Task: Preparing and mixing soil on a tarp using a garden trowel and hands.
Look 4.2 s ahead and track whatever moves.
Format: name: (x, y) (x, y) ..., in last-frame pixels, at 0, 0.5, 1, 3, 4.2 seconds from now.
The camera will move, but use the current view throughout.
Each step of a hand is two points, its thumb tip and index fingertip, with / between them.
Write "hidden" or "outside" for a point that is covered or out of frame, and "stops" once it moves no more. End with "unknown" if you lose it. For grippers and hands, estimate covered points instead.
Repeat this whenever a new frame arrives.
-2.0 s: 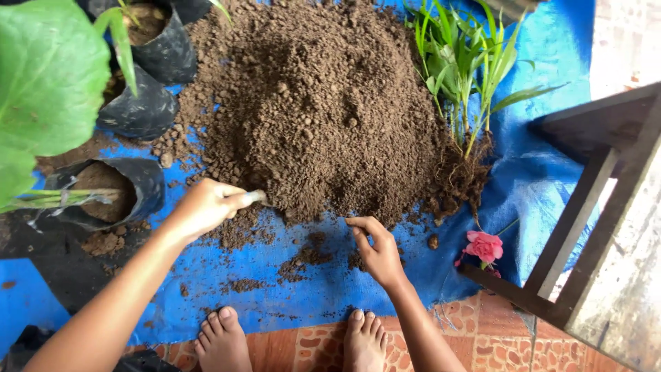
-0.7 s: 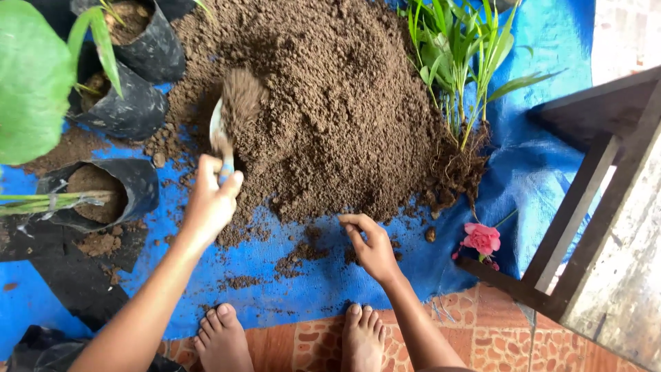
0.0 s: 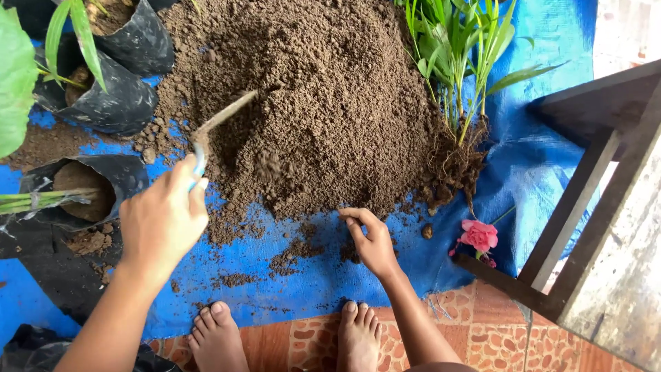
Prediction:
garden trowel with blue handle: (210, 127) (251, 159) (239, 145) (299, 138) (299, 138)
left hand: (197, 181)/(196, 163) (237, 201)/(239, 175) (203, 181)/(212, 155) (263, 325)/(257, 316) (267, 293)/(263, 282)
right hand: (351, 220)/(340, 214) (363, 222)/(351, 214) (366, 244)/(355, 236) (359, 334)/(357, 338) (361, 316)/(363, 305)

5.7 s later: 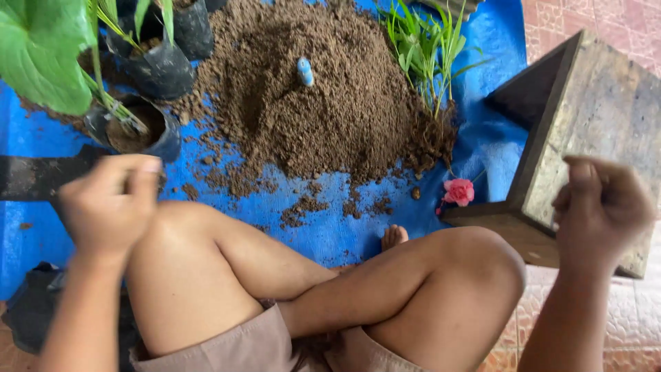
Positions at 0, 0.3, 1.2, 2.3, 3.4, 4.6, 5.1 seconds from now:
garden trowel with blue handle: (305, 72) (305, 72) (305, 72) (303, 88) (277, 159) (282, 186) (297, 163)
left hand: (145, 163)/(143, 162) (256, 96)/(266, 88) (279, 107)/(273, 82) (297, 97)/(299, 90) (266, 177)/(262, 188) (272, 199)/(271, 216) (297, 166)/(297, 178)
right hand: (571, 167)/(566, 171) (372, 157)/(362, 123) (369, 157)/(356, 136) (396, 190)/(388, 169) (379, 189)/(370, 173) (375, 178)/(368, 168) (367, 173)/(356, 163)

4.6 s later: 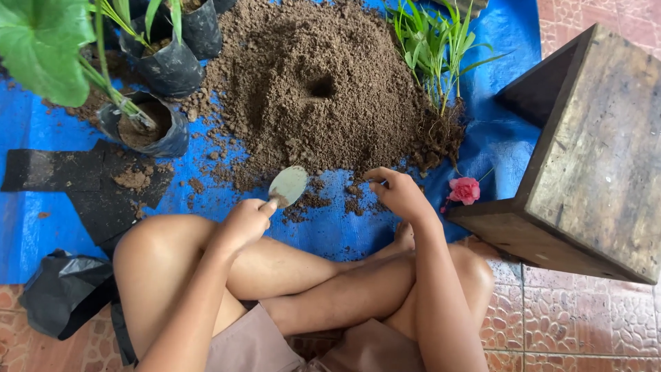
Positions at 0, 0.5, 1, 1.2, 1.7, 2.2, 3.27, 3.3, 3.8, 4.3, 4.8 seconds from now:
garden trowel with blue handle: (283, 192) (301, 169) (289, 127) (300, 114) (268, 154) (235, 139) (286, 141) (281, 143) (282, 157) (315, 153) (316, 113)
left hand: (272, 204)/(271, 221) (300, 172)/(300, 184) (285, 148)/(278, 141) (292, 144)/(290, 129) (267, 180)/(258, 171) (235, 168)/(224, 167) (267, 168)/(272, 152) (260, 170)/(264, 155) (275, 185)/(267, 180) (309, 179)/(305, 169) (309, 128)/(308, 126)
right hand: (375, 188)/(369, 177) (366, 183)/(357, 172) (366, 182)/(358, 171) (366, 183)/(358, 172) (365, 180)/(355, 169) (365, 180)/(356, 168) (372, 185)/(360, 167) (372, 185)/(360, 167) (396, 151)/(385, 150) (410, 142)/(401, 167) (398, 170)/(396, 173)

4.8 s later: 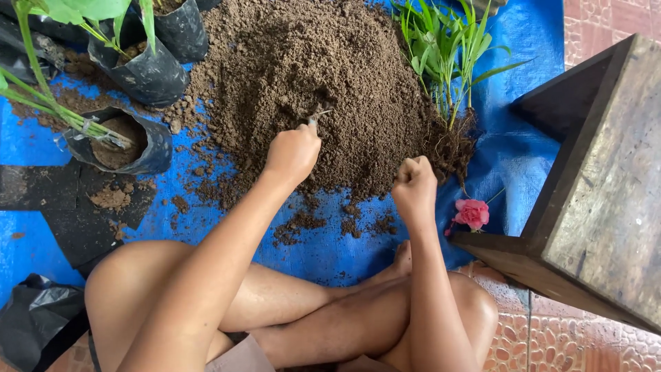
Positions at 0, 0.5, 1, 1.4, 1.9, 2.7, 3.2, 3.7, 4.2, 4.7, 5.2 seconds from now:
garden trowel with blue handle: (314, 120) (274, 82) (283, 130) (278, 155) (294, 146) (301, 154) (283, 176) (298, 142) (355, 144) (393, 165) (388, 163)
left hand: (307, 135)/(306, 132) (247, 114)/(254, 97) (257, 162)/(268, 140) (271, 190)/(268, 172) (283, 173)/(282, 159) (275, 186)/(288, 159) (281, 184)/(279, 185) (285, 187)/(288, 162) (331, 218)/(323, 189) (313, 217)/(306, 192) (312, 218)/(307, 195)
right hand: (404, 183)/(402, 188) (373, 176)/(372, 179) (365, 177)/(365, 146) (339, 191)/(331, 156) (340, 193)/(335, 163) (353, 181)/(359, 145) (362, 176)/(370, 137) (336, 175)/(340, 156) (347, 177)/(345, 176) (381, 173)/(384, 183) (380, 169)/(388, 174)

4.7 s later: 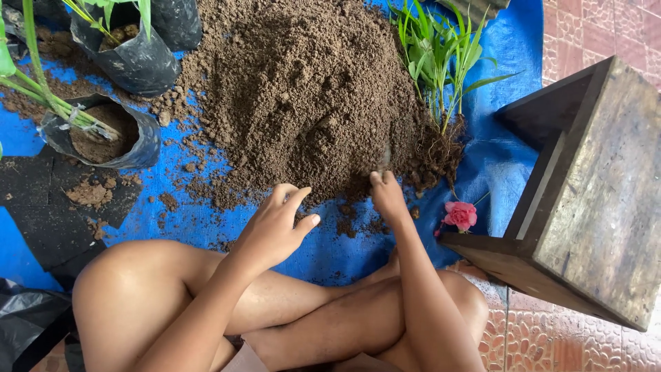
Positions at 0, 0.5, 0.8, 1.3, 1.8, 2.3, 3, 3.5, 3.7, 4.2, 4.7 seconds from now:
garden trowel with blue handle: (383, 165) (379, 164) (378, 132) (391, 169) (355, 176) (369, 135) (374, 165) (393, 124) (390, 166) (355, 187) (371, 134)
left hand: (314, 217)/(305, 191) (313, 218)/(305, 194) (310, 217)/(301, 194) (307, 218)/(301, 196) (309, 220)/(302, 199) (308, 220)/(302, 198) (309, 220)/(303, 199) (303, 189)/(295, 173) stops
right hand: (371, 173)/(373, 183) (372, 170)/(379, 174) (369, 165)/(382, 164) (381, 184)/(383, 193) (353, 173)/(347, 175) (367, 168)/(381, 165) (375, 164)/(367, 176) (385, 159)/(393, 162) (377, 186)/(387, 191) (351, 178)/(348, 183) (364, 160)/(370, 161)

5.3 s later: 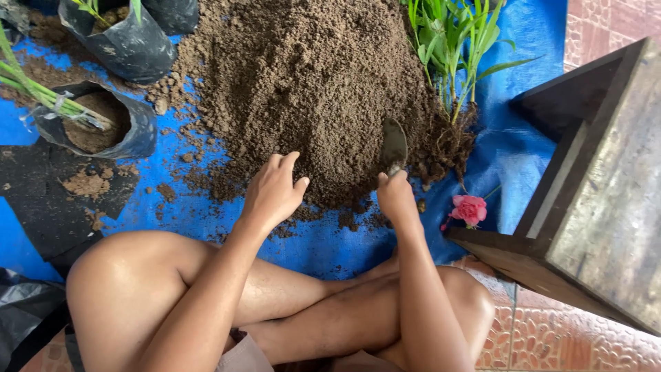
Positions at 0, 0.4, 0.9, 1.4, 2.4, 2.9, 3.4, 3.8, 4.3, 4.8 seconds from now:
garden trowel with blue handle: (395, 155) (417, 131) (385, 151) (391, 116) (352, 141) (358, 151) (360, 167) (330, 165) (258, 133) (277, 147)
left hand: (303, 180)/(293, 160) (304, 184)/(297, 161) (306, 185)/(299, 163) (306, 186)/(300, 165) (303, 189)/(296, 171) (302, 190)/(295, 173) (305, 194)/(298, 179) (338, 185)/(341, 206) (258, 169)/(248, 168) (292, 169)/(277, 165)
right hand: (381, 178)/(394, 182) (404, 155)/(410, 162) (377, 161)/(368, 168) (384, 148)/(390, 150) (355, 166)/(362, 163) (362, 178)/(369, 171) (360, 190)/(369, 181) (340, 189)/(332, 191) (357, 193)/(350, 180) (344, 189)/(337, 182)

